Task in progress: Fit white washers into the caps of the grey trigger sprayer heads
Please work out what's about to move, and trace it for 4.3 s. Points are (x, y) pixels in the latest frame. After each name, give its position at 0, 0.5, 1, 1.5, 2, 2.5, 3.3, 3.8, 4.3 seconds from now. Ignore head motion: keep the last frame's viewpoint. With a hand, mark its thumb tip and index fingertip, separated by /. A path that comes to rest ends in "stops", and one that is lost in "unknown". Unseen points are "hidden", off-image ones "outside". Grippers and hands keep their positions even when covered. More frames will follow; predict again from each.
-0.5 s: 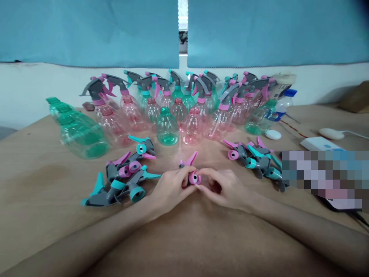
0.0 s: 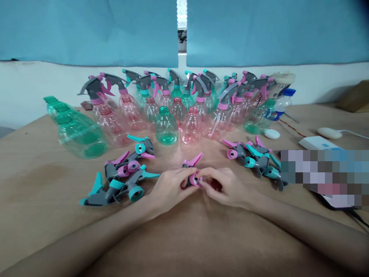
grey sprayer head with pink cap: (192, 172) (192, 175) (194, 174) (189, 171) (192, 151) (252, 157) (243, 159) stops
grey sprayer head with teal cap: (135, 184) (135, 184) (135, 184) (135, 184) (135, 184) (135, 184) (135, 184) (137, 190) (158, 203)
white washer: (197, 178) (197, 182) (197, 180) (193, 174) (196, 150) hidden hidden hidden hidden
left hand: (198, 184)/(197, 178) (199, 186)/(196, 183) (202, 186)/(200, 174) (198, 179)/(197, 167) (205, 155)/(199, 150) (260, 167)/(262, 149) (131, 183)/(134, 171) (132, 203)/(146, 189) (157, 221)/(166, 206)
right hand: (203, 184)/(197, 180) (200, 185)/(199, 182) (203, 182)/(202, 182) (204, 176)/(199, 171) (220, 192)/(213, 190) (221, 197)/(213, 194) (220, 196)/(210, 187) (178, 180)/(171, 170) (133, 168)/(132, 158)

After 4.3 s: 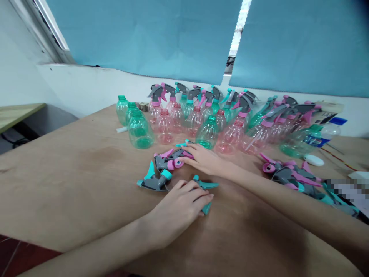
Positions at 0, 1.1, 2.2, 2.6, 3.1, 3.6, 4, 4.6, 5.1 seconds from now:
grey sprayer head with teal cap: (202, 196) (235, 175) (237, 176) (239, 178) (239, 179) (241, 181) (239, 179) (236, 174) (235, 174)
grey sprayer head with teal cap: (186, 147) (198, 159) stops
white washer: hidden (242, 177) (244, 179) (246, 182) (247, 182) (249, 185) (251, 188) (249, 180) (254, 170)
left hand: (204, 212)/(213, 201) (243, 185)/(245, 176) (243, 185)/(250, 176) (245, 187)/(252, 180) (243, 187)/(251, 181) (246, 190)/(252, 184) (244, 188)/(251, 180) (247, 184)/(246, 174) (246, 185)/(245, 174)
right hand: (181, 160)/(178, 152) (252, 183)/(249, 177) (249, 191)/(245, 178) (251, 191)/(250, 181) (248, 194)/(247, 181) (247, 195)/(250, 185) (248, 192)/(252, 191) (256, 185)/(252, 186) (257, 180)/(255, 175)

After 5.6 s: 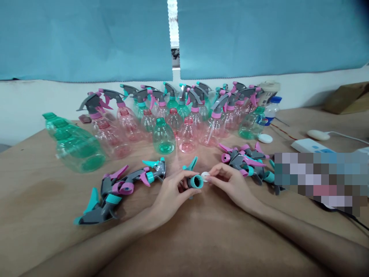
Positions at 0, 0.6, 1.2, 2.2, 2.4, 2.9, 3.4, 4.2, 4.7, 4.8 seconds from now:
white washer: (206, 176) (201, 187) (200, 185) (200, 187) (200, 186) (202, 187) (199, 184) (201, 186) (197, 183) (200, 184)
left hand: (200, 191)/(200, 178) (204, 196)/(205, 183) (202, 193)/(203, 181) (201, 193)/(204, 183) (200, 192)/(204, 183) (202, 194)/(205, 184) (201, 191)/(204, 180) stops
right hand: (207, 178)/(210, 176) (207, 189)/(202, 189) (208, 190)/(206, 186) (207, 192)/(204, 186) (207, 193)/(203, 185) (205, 190)/(204, 187) (207, 190)/(203, 193) (205, 192)/(202, 185) (202, 207)/(197, 185) (202, 204)/(198, 187)

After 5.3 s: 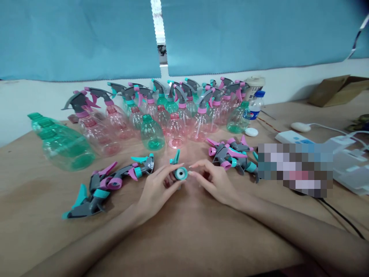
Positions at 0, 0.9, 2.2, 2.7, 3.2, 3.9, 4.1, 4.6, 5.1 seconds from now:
grey sprayer head with teal cap: (178, 172) (235, 155) (228, 153) stops
grey sprayer head with teal cap: (145, 167) (145, 167) (156, 177) (182, 175) stops
left hand: (182, 180)/(184, 167) (220, 157)/(231, 150) (155, 184)/(160, 170) (185, 181)/(185, 169) (186, 182)/(185, 169) (185, 183)/(185, 174) stops
right hand: (193, 175)/(191, 170) (190, 196)/(192, 196) (195, 176)/(191, 170) (186, 191)/(180, 171) (185, 195)/(179, 169) (188, 188)/(184, 167) (190, 187)/(188, 175) (187, 191)/(186, 177) (186, 191)/(186, 178)

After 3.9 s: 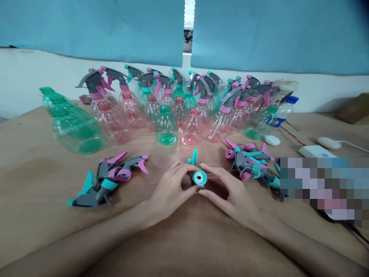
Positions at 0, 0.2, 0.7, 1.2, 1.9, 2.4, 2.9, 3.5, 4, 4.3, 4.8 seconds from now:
grey sprayer head with teal cap: (198, 177) (198, 178) (197, 177) (197, 178) (202, 181) (202, 183) (203, 184) (195, 171) (195, 172) (195, 172) (198, 176)
white washer: (199, 178) (200, 179) (200, 179) (200, 179) (205, 184) (206, 186) (207, 187) (204, 187) (208, 197) (209, 195) (211, 182)
left hand: (201, 185)/(201, 175) (201, 185)/(201, 176) (201, 186)/(201, 178) (202, 186)/(203, 179) (203, 191)/(208, 182) (208, 194)/(209, 184) (207, 195)/(209, 186) (199, 180)/(197, 170) (198, 180)/(198, 169) (199, 180)/(198, 170) (201, 184)/(202, 175)
right hand: (204, 193)/(202, 169) (207, 192)/(206, 177) (202, 195)/(202, 179) (201, 195)/(201, 180) (203, 197)/(206, 185) (210, 186)/(206, 188) (212, 184)/(210, 189) (210, 190)/(206, 191) (206, 201)/(210, 193) (207, 201)/(210, 194) (211, 181)/(210, 186)

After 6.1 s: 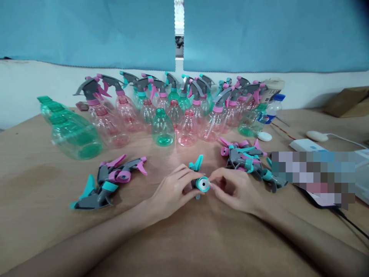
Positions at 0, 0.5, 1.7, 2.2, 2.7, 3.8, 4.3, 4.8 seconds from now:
grey sprayer head with teal cap: (200, 182) (199, 181) (198, 182) (198, 180) (197, 176) (217, 152) (266, 167) (268, 174)
white washer: (204, 184) (203, 184) (204, 185) (203, 182) (200, 177) (220, 155) hidden hidden
left hand: (205, 192)/(206, 179) (203, 191)/(205, 178) (203, 192)/(207, 180) (203, 189)/(206, 175) (200, 185)/(204, 173) (219, 161)/(222, 149) (261, 161)/(273, 161) (219, 152)/(218, 154)
right hand: (212, 186)/(208, 184) (211, 190)/(206, 183) (207, 189)/(205, 184) (207, 185)/(206, 183) (204, 194)/(200, 182) (211, 223)/(208, 212) (211, 214)/(210, 199) (227, 168)/(224, 154)

